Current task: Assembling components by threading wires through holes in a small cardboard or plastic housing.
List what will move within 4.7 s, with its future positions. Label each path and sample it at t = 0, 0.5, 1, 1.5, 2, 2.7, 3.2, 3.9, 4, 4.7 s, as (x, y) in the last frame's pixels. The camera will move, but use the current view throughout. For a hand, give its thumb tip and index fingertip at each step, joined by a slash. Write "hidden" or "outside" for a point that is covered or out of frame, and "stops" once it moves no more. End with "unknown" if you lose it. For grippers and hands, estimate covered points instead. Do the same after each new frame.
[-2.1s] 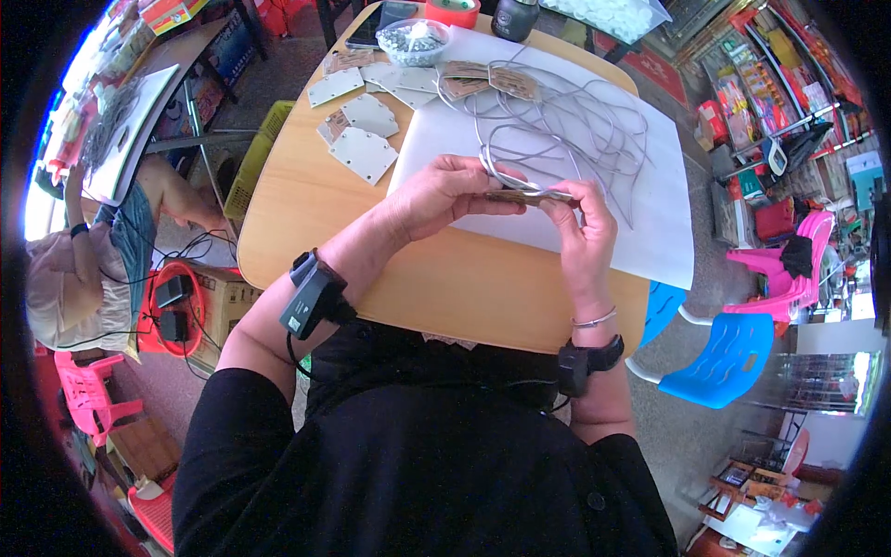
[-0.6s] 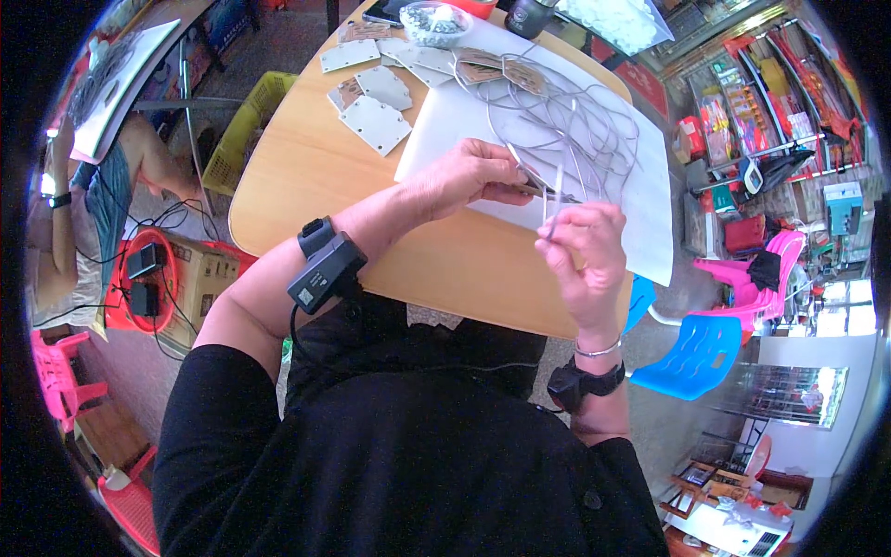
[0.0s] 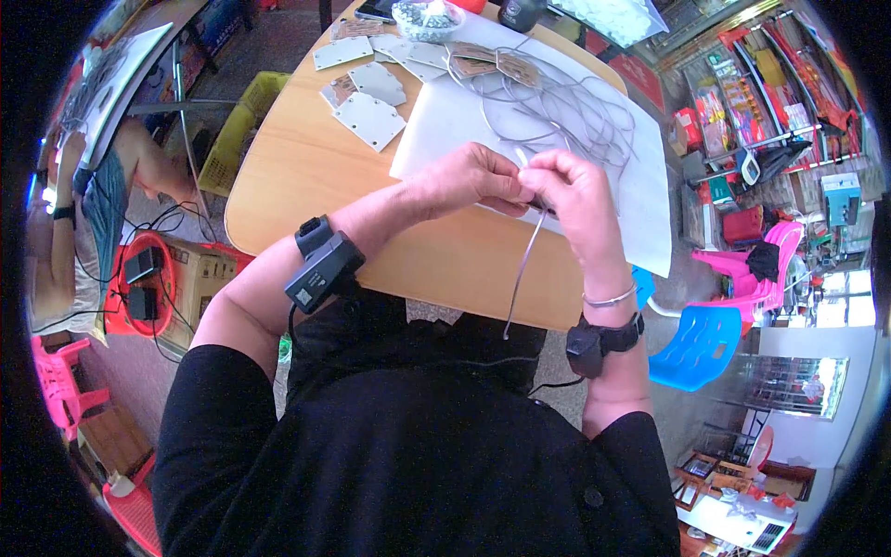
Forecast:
gray cord: (537, 223) (550, 211) (538, 204) (530, 201) (529, 202) stops
left hand: (527, 189)/(527, 195) (529, 202)/(529, 209) (516, 184)/(524, 188) (509, 169)/(512, 173) stops
right hand: (527, 172)/(526, 182) (667, 120)/(657, 116) (597, 146)/(589, 135) (539, 173)/(532, 170) (531, 174)/(525, 177) (529, 175)/(521, 176) (520, 173)/(513, 179) (529, 176)/(521, 174) stops

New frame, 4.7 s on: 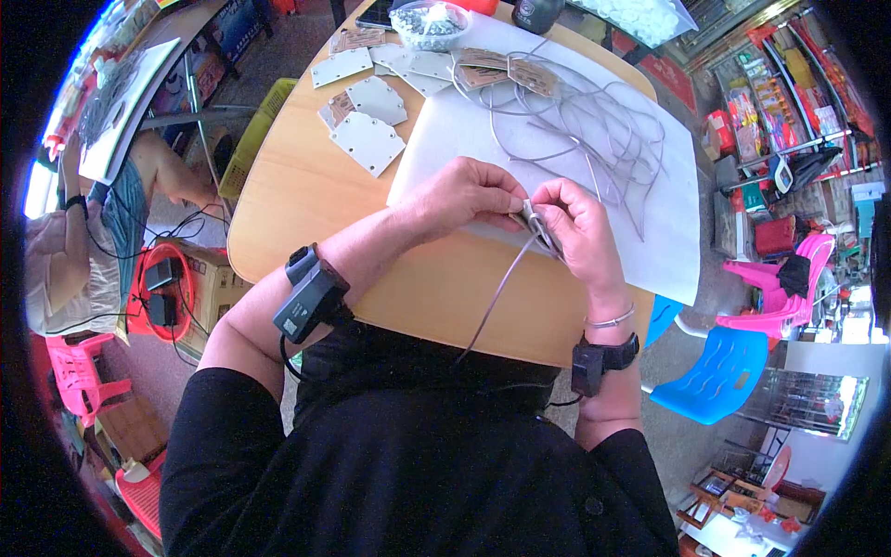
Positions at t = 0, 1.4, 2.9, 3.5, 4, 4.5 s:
brown printed cardboard housing: (540, 231) (540, 186) (528, 167) (527, 161) (517, 170) (557, 139)
gray cord: (536, 233) (527, 173) (512, 177) (513, 169) (505, 199) (445, 163)
left hand: (520, 200)/(524, 203) (500, 154)/(511, 159) (504, 157)/(502, 161) (505, 156)/(501, 158) (511, 168)/(505, 158) (497, 156)/(502, 152)
right hand: (540, 207)/(536, 204) (501, 266)/(487, 243) (520, 185)/(524, 195) (523, 175)/(528, 174) (526, 169)/(527, 157) (477, 210)/(480, 180)

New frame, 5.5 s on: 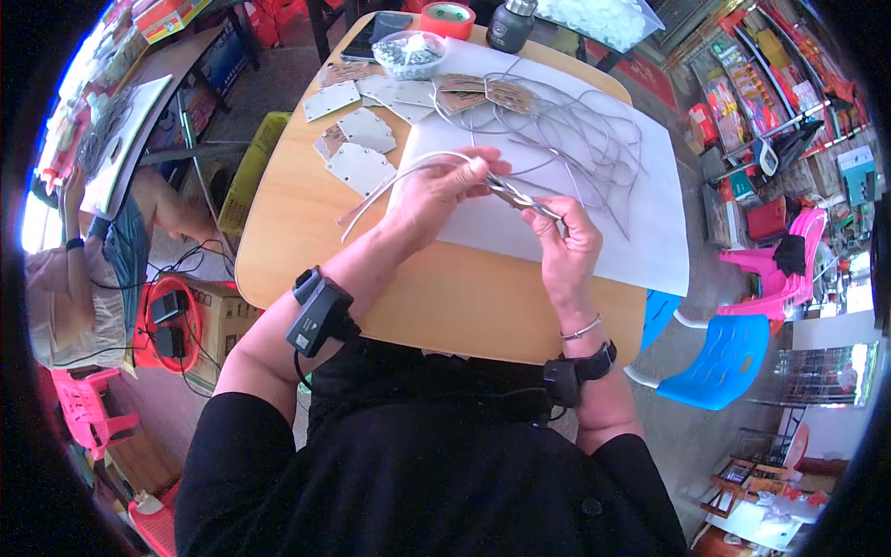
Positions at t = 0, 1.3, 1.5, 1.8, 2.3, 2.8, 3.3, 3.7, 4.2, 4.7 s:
brown printed cardboard housing: (518, 198) (488, 209) (490, 207) (510, 204) (496, 208) (486, 231) (482, 215) (487, 222) (489, 236) (486, 258)
gray cord: (487, 175) (484, 183) (485, 180) (501, 180) (491, 180) (499, 210) (496, 195) (500, 191) (506, 207) (517, 219)
left hand: (480, 160)/(496, 162) (482, 161)/(494, 179) (477, 159)/(486, 179) (488, 165)/(505, 175) (483, 164)/(497, 171) (503, 189)/(508, 203) (498, 175)/(503, 188) (505, 185)/(506, 189) (512, 193)/(520, 199) (514, 218)/(515, 212)
right hand: (530, 208)/(534, 207) (507, 222)/(522, 228) (501, 225)/(520, 232) (510, 218)/(530, 211) (515, 231)/(525, 231) (505, 232)/(500, 244) (510, 220)/(506, 223) (509, 227)/(518, 224) (517, 211)/(511, 218) (530, 206)/(520, 206)

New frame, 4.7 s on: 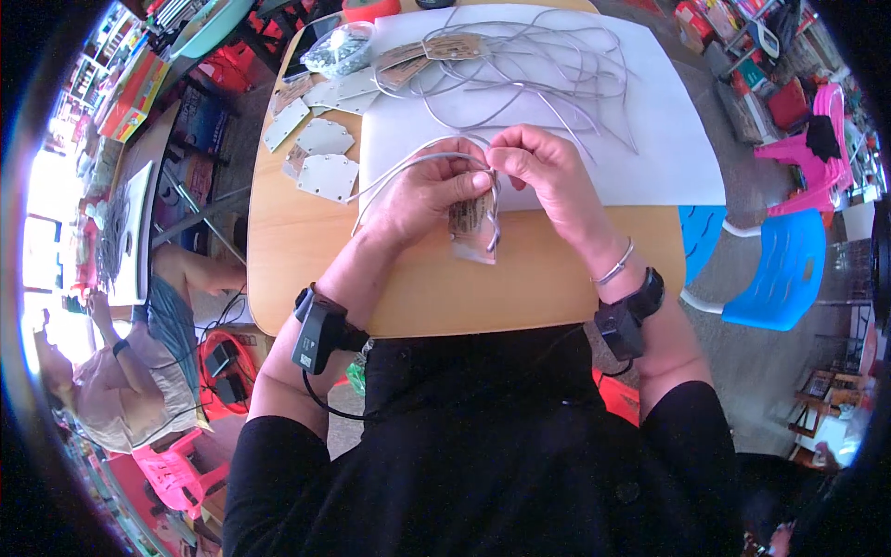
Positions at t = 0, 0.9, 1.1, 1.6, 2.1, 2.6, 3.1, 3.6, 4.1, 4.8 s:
brown printed cardboard housing: (473, 223) (478, 224) (477, 226) (477, 227) (488, 234) (445, 227) (470, 203) (459, 234) (462, 234) (466, 235)
gray cord: (491, 170) (501, 186) (501, 177) (509, 168) (508, 171) (490, 171) (493, 155) (509, 174) (522, 188) (505, 180)
left hand: (487, 171)/(491, 163) (503, 184)/(504, 176) (499, 184)/(502, 176) (504, 186)/(504, 177) (509, 191)/(515, 194) (477, 181)/(490, 185) (485, 178)/(501, 141) (501, 200)/(503, 182) (500, 199)/(501, 185) (495, 186)/(501, 197)
right hand: (498, 151)/(490, 155) (495, 156)/(493, 156) (504, 149)/(494, 152) (508, 138)/(509, 155) (512, 140)/(511, 154) (505, 172)/(502, 157) (519, 177)/(519, 171) (513, 181)/(508, 167) (519, 191)/(528, 190) (528, 176)/(529, 177)

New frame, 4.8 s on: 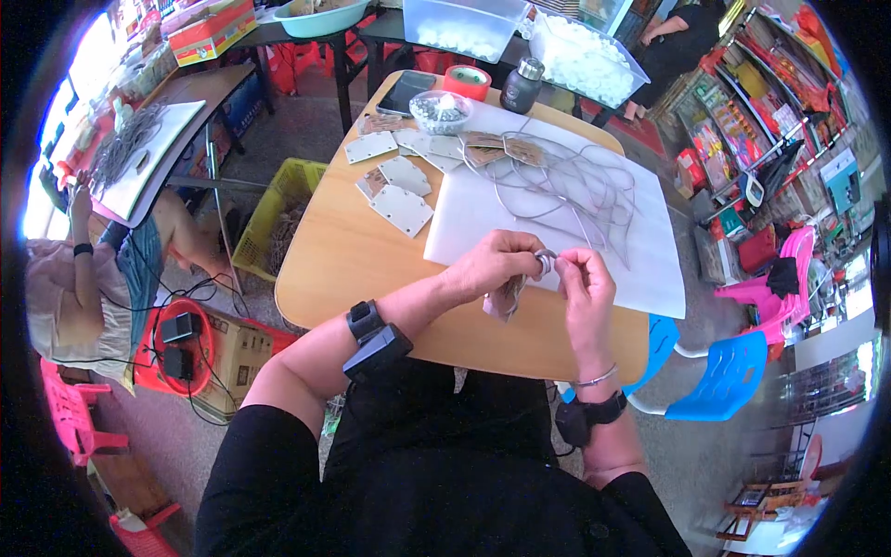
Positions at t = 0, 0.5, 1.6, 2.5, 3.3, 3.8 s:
left hand: (538, 262)/(538, 272) (541, 256)/(544, 251) (539, 260)/(542, 256) (529, 252)/(531, 248) (544, 246)/(548, 252) (542, 245)/(538, 246)
right hand: (562, 262)/(561, 263) (560, 258)/(556, 258) (554, 263)/(550, 265) (544, 256)/(548, 255) (553, 259)/(560, 256) (570, 253)/(554, 254)

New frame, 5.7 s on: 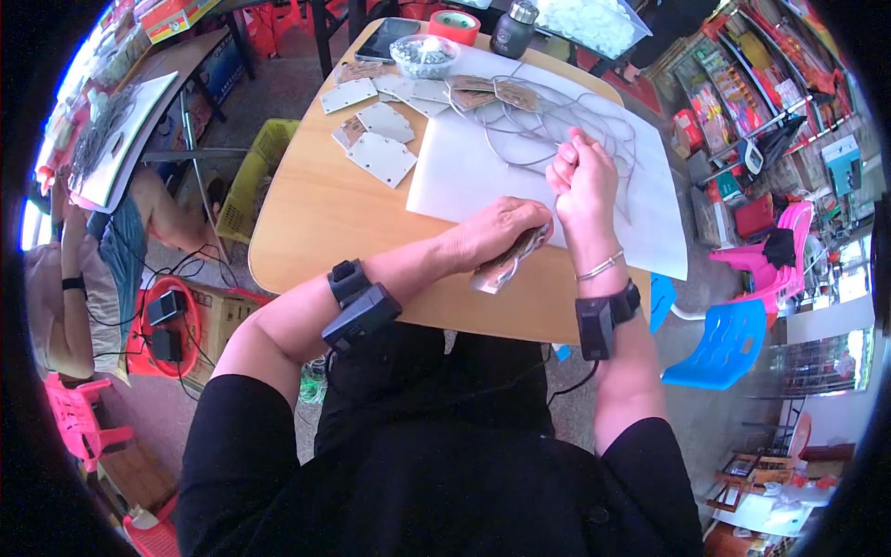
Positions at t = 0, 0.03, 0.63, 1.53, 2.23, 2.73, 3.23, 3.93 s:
brown printed cardboard housing: (508, 260) (508, 259) (509, 256) (529, 220) (519, 210) (476, 168) hidden hidden
gray cord: (542, 234) (542, 233) (532, 232) (518, 177) (513, 171) (416, 93) hidden hidden
white perforated card: (381, 157) (381, 157) (381, 157) (381, 157) (381, 157) (381, 157) (381, 157) (430, 179)
left hand: (551, 215)/(549, 242) (552, 213)/(549, 242) (544, 216)/(536, 248) (517, 164)/(527, 177) (510, 158)/(517, 165) (447, 92)/(451, 89) (293, 103)/(283, 105) (426, 161)/(436, 166)
right hand: (584, 134)/(578, 131) (583, 134)/(577, 131) (551, 123)/(548, 124) (555, 225)/(546, 224) (552, 214)/(546, 219) (557, 216)/(543, 223) (540, 225)/(536, 231) (525, 225)/(532, 209)

